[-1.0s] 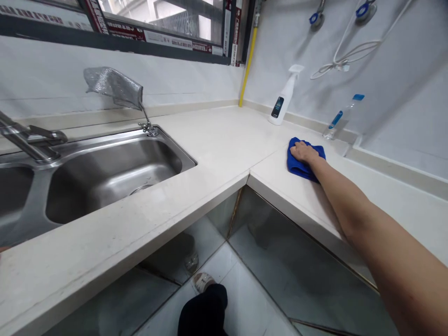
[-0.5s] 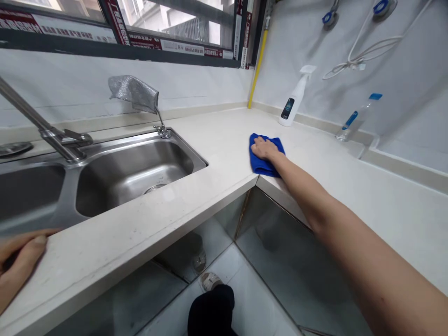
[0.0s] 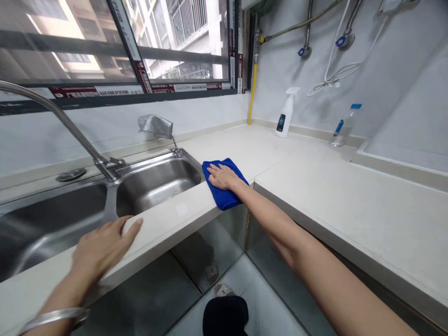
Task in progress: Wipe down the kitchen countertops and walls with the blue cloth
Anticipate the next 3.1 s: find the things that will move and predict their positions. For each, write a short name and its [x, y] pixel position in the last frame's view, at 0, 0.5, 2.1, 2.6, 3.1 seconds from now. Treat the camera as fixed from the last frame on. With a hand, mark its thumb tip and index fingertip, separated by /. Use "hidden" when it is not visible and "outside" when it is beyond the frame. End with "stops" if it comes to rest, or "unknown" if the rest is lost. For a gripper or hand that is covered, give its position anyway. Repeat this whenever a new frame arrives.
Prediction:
blue cloth: [225, 183] [217, 197] [187, 220] [167, 231] [226, 190]
left hand: [135, 218]/[128, 220] [137, 221]/[130, 219] [130, 221]/[134, 223] [123, 223]/[129, 221] [124, 220]/[128, 222]
right hand: [209, 176]/[207, 169] [199, 196]/[200, 182] [160, 214]/[166, 197] [138, 234]/[139, 213] [210, 182]/[210, 172]

